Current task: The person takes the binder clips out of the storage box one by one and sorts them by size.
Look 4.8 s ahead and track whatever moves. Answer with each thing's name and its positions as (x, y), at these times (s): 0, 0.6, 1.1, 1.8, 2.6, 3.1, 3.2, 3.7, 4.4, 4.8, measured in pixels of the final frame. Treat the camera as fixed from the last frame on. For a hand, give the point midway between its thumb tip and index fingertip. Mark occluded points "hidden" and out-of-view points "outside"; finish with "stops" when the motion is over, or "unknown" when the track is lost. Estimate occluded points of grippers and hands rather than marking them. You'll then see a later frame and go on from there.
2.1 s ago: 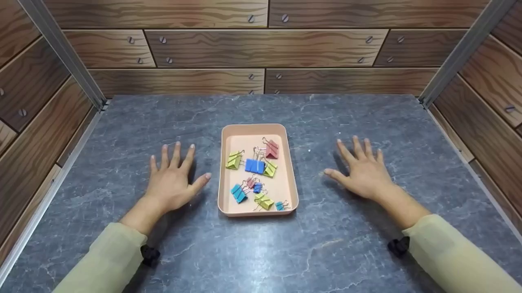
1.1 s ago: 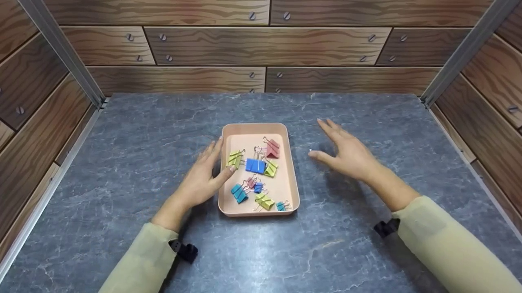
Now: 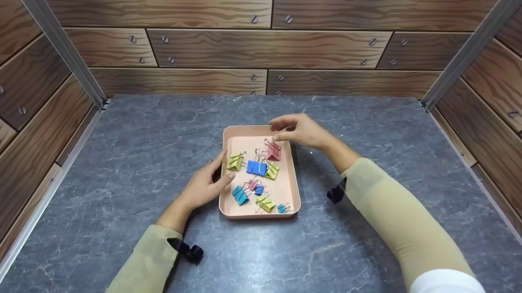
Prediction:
large pink binder clip: (273, 151) (273, 151) (274, 153) (276, 155) (284, 131) (305, 129) (306, 131) (304, 141) stops
right hand: (278, 136) (273, 143) (272, 146) (274, 148) (290, 121) (314, 118) (314, 120) (313, 130) stops

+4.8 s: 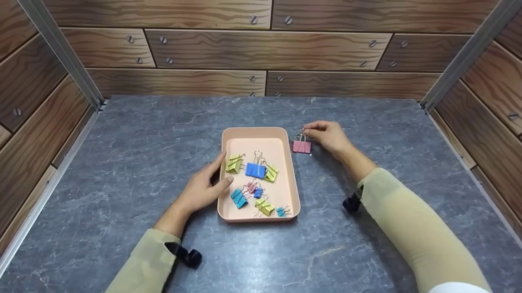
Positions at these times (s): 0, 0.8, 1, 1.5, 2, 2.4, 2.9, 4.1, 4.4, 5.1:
right hand: (311, 135) (317, 128) (319, 123) (303, 123) (279, 139) (271, 146) (267, 152) stops

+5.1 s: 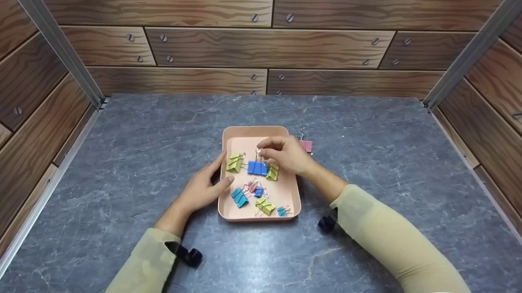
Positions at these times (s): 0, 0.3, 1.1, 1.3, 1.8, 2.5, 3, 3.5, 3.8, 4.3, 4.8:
large blue binder clip: (257, 168) (258, 164) (271, 142) (281, 136) (298, 133) (323, 133) (326, 138) (327, 143) (326, 145) stops
right hand: (267, 154) (269, 150) (285, 128) (293, 121) (310, 119) (333, 118) (337, 124) (336, 130) (335, 132) stops

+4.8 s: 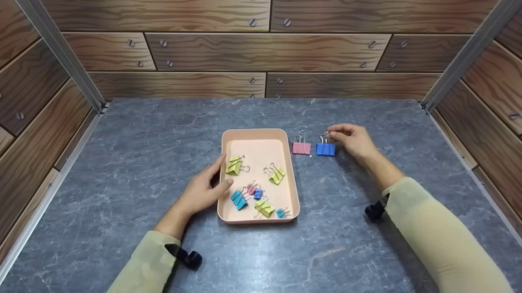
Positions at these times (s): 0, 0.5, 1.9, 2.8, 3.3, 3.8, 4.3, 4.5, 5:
right hand: (335, 137) (336, 137) (305, 122) (265, 143) (256, 149) (253, 155) (248, 160) stops

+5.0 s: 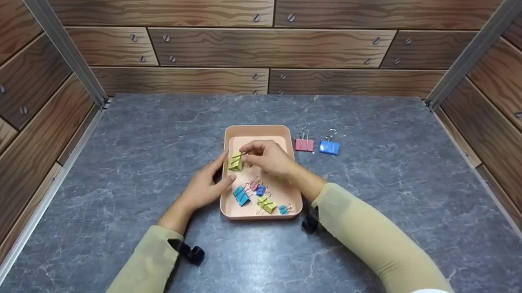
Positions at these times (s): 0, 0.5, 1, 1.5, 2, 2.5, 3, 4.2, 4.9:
large yellow-green binder clip: (236, 162) (239, 161) (242, 161) (244, 164) (249, 152) (277, 136) (315, 130) (355, 141) (357, 146)
right hand: (249, 159) (252, 156) (255, 154) (257, 152) (262, 141) (290, 124) (326, 117) (365, 128) (366, 132)

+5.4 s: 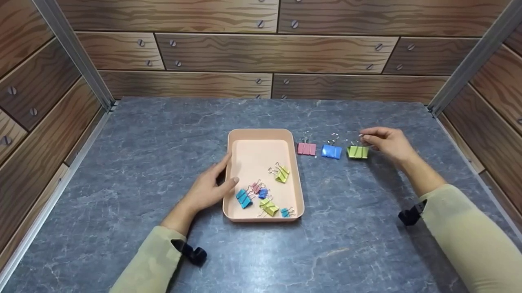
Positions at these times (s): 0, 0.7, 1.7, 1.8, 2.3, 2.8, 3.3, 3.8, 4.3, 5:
right hand: (367, 139) (367, 142) (368, 142) (368, 142) (373, 137) (364, 125) (328, 129) (302, 139) (289, 151) (282, 163)

